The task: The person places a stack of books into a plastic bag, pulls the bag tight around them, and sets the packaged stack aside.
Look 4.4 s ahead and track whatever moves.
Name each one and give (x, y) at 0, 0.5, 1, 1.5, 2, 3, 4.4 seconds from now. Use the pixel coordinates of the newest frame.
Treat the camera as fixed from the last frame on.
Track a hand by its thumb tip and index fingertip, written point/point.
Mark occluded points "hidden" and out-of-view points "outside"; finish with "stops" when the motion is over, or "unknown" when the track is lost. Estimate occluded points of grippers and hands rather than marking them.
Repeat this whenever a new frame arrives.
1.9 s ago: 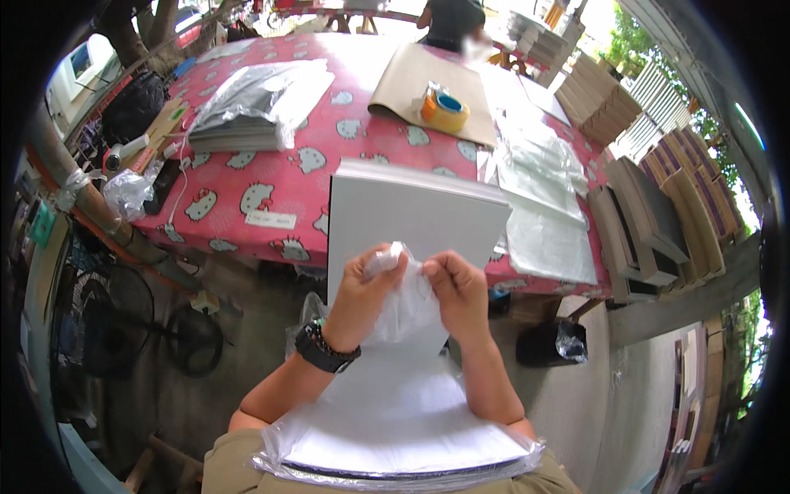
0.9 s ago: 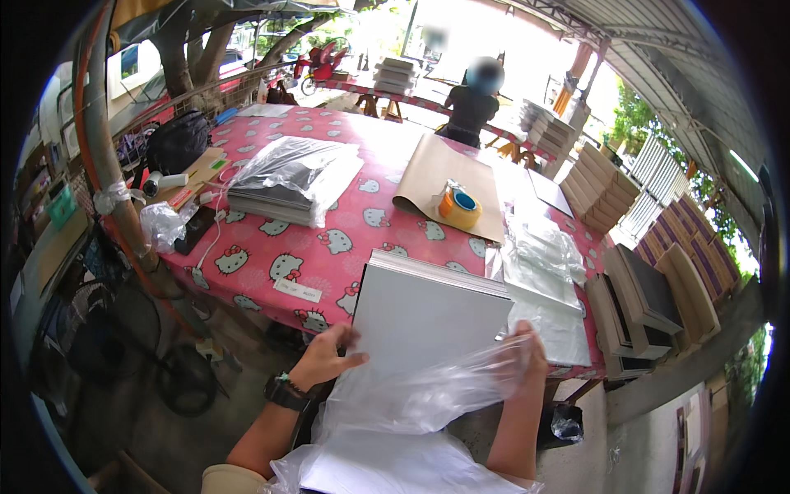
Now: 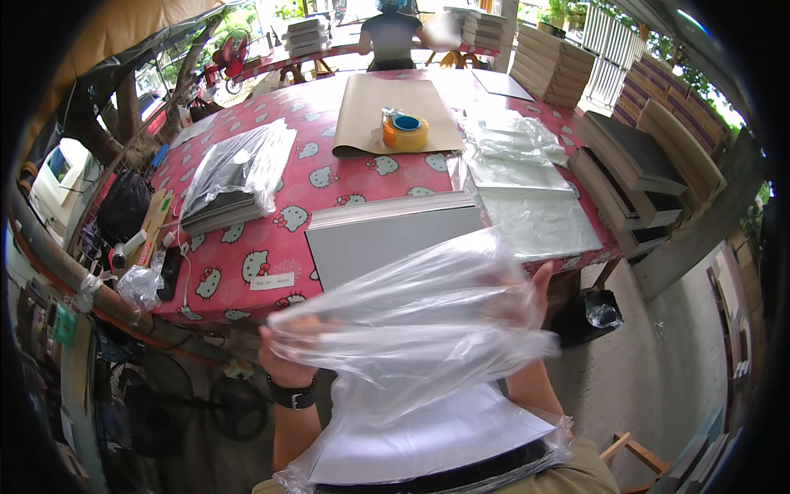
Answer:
black and white board: (397, 266) (397, 266) (406, 302) (405, 343) (419, 434) (425, 438) (429, 438)
clear plastic bag: (407, 321) (378, 345) (415, 239) (406, 339) (418, 440) (425, 440) (430, 449)
clear plastic bag: hidden hidden hidden hidden hidden (542, 218) (419, 337)
left hand: (263, 333)/(296, 331) (251, 316)/(295, 285) (307, 247)/(301, 233) (330, 353)/(333, 349) (324, 348)/(324, 347) (355, 377)/(351, 380) (408, 289)/(413, 280)
right hand: (531, 265)/(497, 275) (540, 333)/(489, 320) (488, 227)/(483, 227) (495, 339)/(488, 333) (477, 331)/(474, 324) (527, 239)/(527, 245) (426, 293)/(432, 288)

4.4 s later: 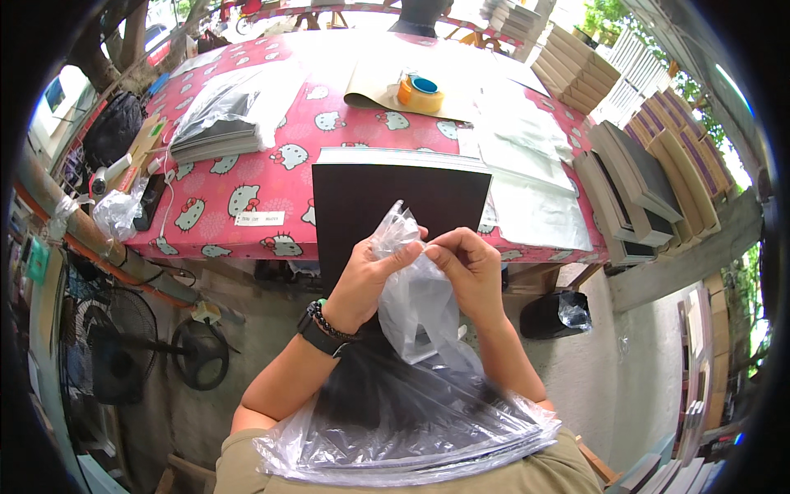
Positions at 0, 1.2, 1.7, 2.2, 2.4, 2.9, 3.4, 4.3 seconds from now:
black and white board: (389, 216) (389, 216) (389, 216) (389, 216) (389, 216) (413, 282) (378, 306) (437, 400)
clear plastic bag: (416, 296) (493, 281) (424, 335) (398, 340) (441, 248) (460, 260) (384, 300) (431, 406)
clear plastic bag: hidden (300, 304) hidden hidden hidden hidden hidden (361, 270)
left hand: (413, 243)/(418, 235) (207, 263)/(211, 250) (389, 340)/(393, 303) (299, 295)/(309, 244) (300, 218)/(286, 175) (290, 211)/(286, 222) (310, 328)/(306, 319) (366, 207)/(392, 185)
right hand: (430, 250)/(436, 247) (589, 235)/(581, 239) (424, 367)/(414, 352) (470, 393)/(426, 382) (500, 219)/(495, 201) (509, 226)/(505, 229) (445, 331)/(444, 323) (414, 272)/(409, 269)

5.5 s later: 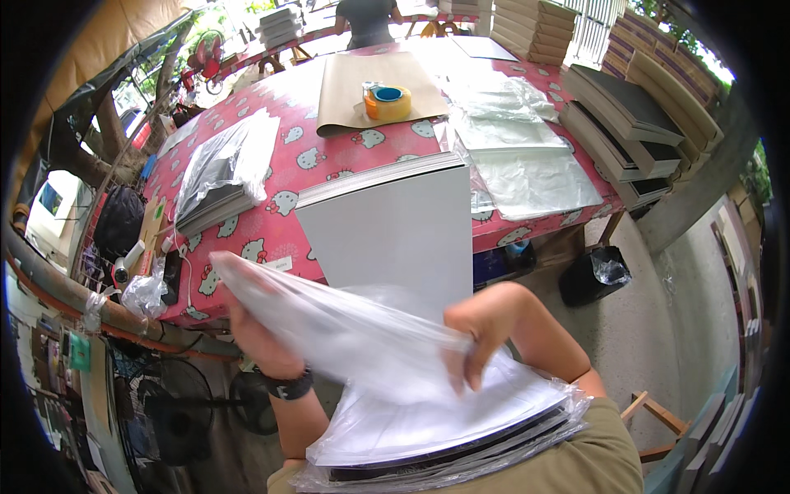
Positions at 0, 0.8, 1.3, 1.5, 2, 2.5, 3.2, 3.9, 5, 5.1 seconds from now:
black and white board: (395, 245) (396, 270) (404, 312) (415, 327) (436, 413) (430, 411) (429, 411) (435, 419) stops
clear plastic bag: (358, 336) (384, 215) (403, 307) (415, 326) (435, 419) (429, 417) (429, 417) (431, 436) stops
bunch of clear plastic bags: hidden hidden hidden hidden hidden (528, 177) (526, 177) (454, 306) (414, 325) (414, 325)
left hand: (228, 290)/(260, 282) (288, 229)/(282, 208) (286, 308)/(304, 304) (347, 350)/(346, 360) (354, 383)/(385, 382) (374, 364)/(382, 357) (374, 363)/(377, 353) (419, 308)/(414, 282) (383, 273)/(401, 265) (380, 272)/(401, 266)
right hand: (462, 380)/(457, 375) (469, 182)/(462, 180) (493, 266)/(481, 261) (486, 320)/(481, 318) (489, 377)/(453, 382) (512, 214)/(511, 211) (512, 196)/(516, 196) (398, 268)/(405, 262) (410, 267)/(422, 269) (410, 264)/(423, 266)

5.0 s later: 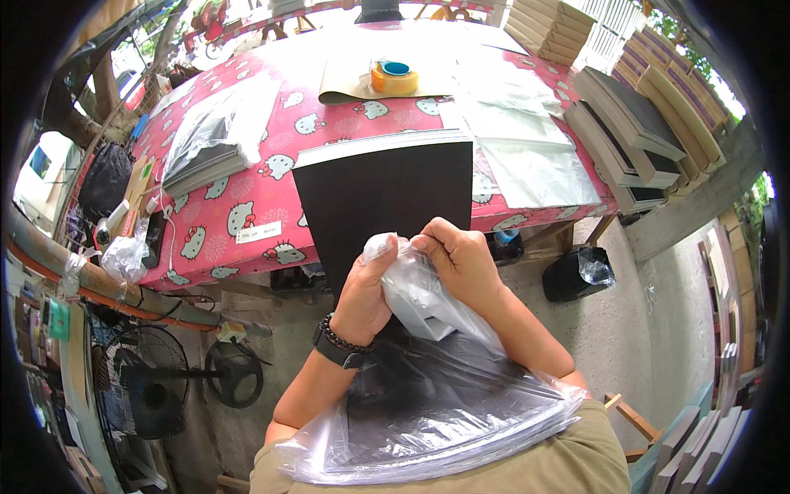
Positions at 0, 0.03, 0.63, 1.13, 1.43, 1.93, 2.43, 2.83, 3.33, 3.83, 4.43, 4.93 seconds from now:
black and white board: (385, 210) (385, 210) (385, 210) (385, 210) (385, 210) (385, 210) (394, 261) (394, 282) (417, 356) (423, 387) stops
clear plastic bag: hidden hidden (432, 268) (455, 240) (372, 358) (376, 328) (391, 218) (394, 272) (417, 355) (423, 392) stops
bunch of clear plastic bags: (420, 296) (420, 297) (383, 313) (248, 313) (219, 308) (205, 284) (276, 264) (313, 347) (334, 322) (317, 298) (362, 261) (363, 262)
left hand: (388, 241)/(406, 235) (386, 239)/(407, 236) (334, 243)/(337, 229) (359, 322)/(334, 283) (246, 301)/(272, 296) (259, 288)/(255, 253) (283, 216)/(283, 178) (309, 298)/(317, 287) (330, 328)/(322, 316) (274, 237)/(318, 232) (364, 227)/(374, 220) (359, 223)/(364, 227)
right hand: (416, 238)/(427, 242) (417, 235)/(428, 239) (518, 221)/(498, 229) (415, 289)/(410, 276) (495, 408)/(474, 406) (541, 328)/(508, 326) (493, 177)/(488, 161) (489, 256)/(476, 245) (479, 277)/(477, 271) (426, 332)/(420, 326) (402, 231)/(398, 231) (403, 223)/(405, 237)

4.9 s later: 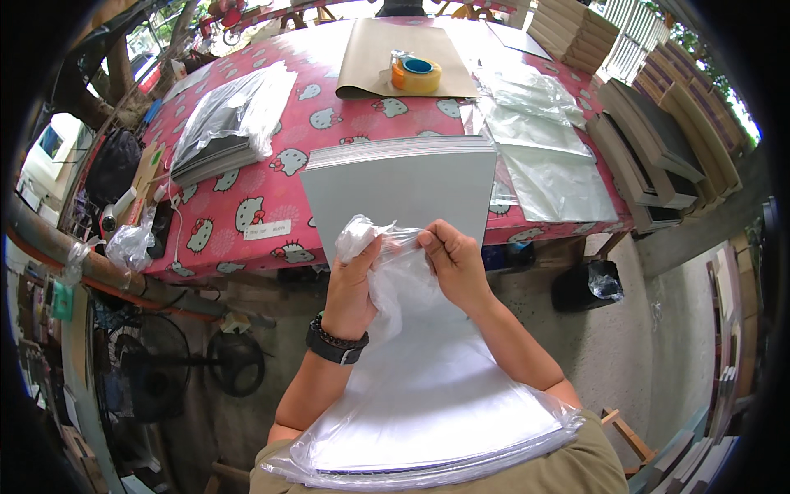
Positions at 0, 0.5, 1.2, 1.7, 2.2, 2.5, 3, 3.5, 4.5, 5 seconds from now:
black and white board: (401, 210) (401, 210) (401, 210) (401, 210) (401, 210) (410, 246) (404, 302) (410, 391) (437, 411) (437, 411)
clear plastic bag: (405, 253) (401, 253) (380, 315) (403, 316) (404, 287) (411, 195) (406, 300) (409, 397) (432, 419) (432, 419)
bunch of clear plastic bags: (377, 278) (353, 257) (314, 301) (220, 276) (227, 251) (307, 265) (313, 347) (324, 305) (392, 284) (391, 300)
left hand: (374, 233)/(379, 236) (347, 229)/(359, 231) (303, 262)/(326, 267) (235, 269)/(256, 259) (251, 245)/(275, 225) (305, 191)/(294, 165) (323, 306)/(329, 290) (317, 310)/(310, 298) (396, 262)/(397, 245) (393, 271)/(397, 261)
right hand: (420, 235)/(421, 249) (469, 245)/(450, 249) (459, 361)/(450, 355) (540, 313)/(502, 276) (541, 278)/(513, 250) (499, 175)/(496, 164) (518, 282)/(503, 270) (480, 284)/(481, 281) (421, 251)/(421, 256) (421, 260)/(423, 265)

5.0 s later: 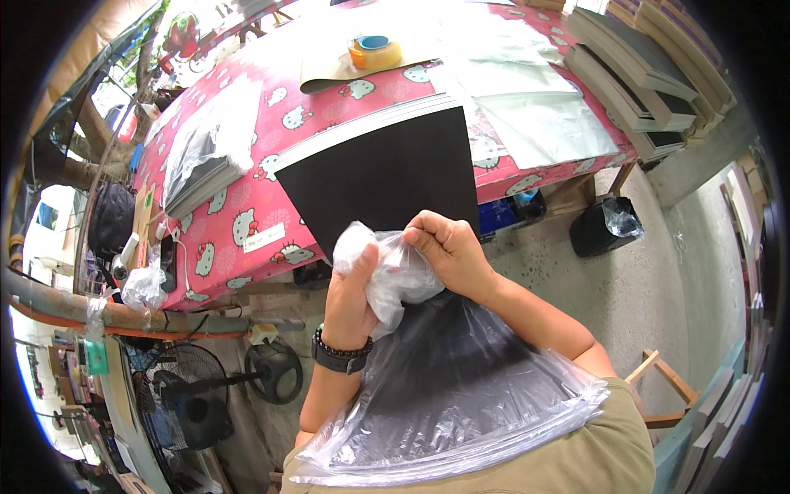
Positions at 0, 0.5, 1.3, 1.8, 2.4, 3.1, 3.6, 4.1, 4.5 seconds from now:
black and white board: (383, 185) (383, 185) (383, 185) (383, 185) (383, 185) (403, 223) (412, 281) (438, 360) (439, 376)
clear plastic bag: (401, 253) (409, 256) (432, 197) (371, 313) (379, 317) (380, 165) (411, 255) (438, 366) (438, 381)
bunch of clear plastic bags: (383, 282) (386, 312) (280, 298) (191, 356) (239, 291) (328, 276) (310, 334) (353, 311) (264, 305)
left hand: (376, 252)/(381, 240) (341, 277)/(383, 256) (391, 343)/(379, 292) (180, 383)/(181, 280) (272, 309)/(304, 300) (288, 193)/(276, 161) (310, 282)/(314, 270) (366, 323)/(351, 310) (210, 270)/(198, 261)
right hand: (405, 234)/(411, 239) (421, 214)/(419, 227) (398, 300)/(387, 286) (446, 271)/(436, 265) (550, 285)/(518, 284) (470, 132)/(461, 103) (521, 202)/(514, 204) (497, 271)/(497, 268) (468, 336)/(447, 331)

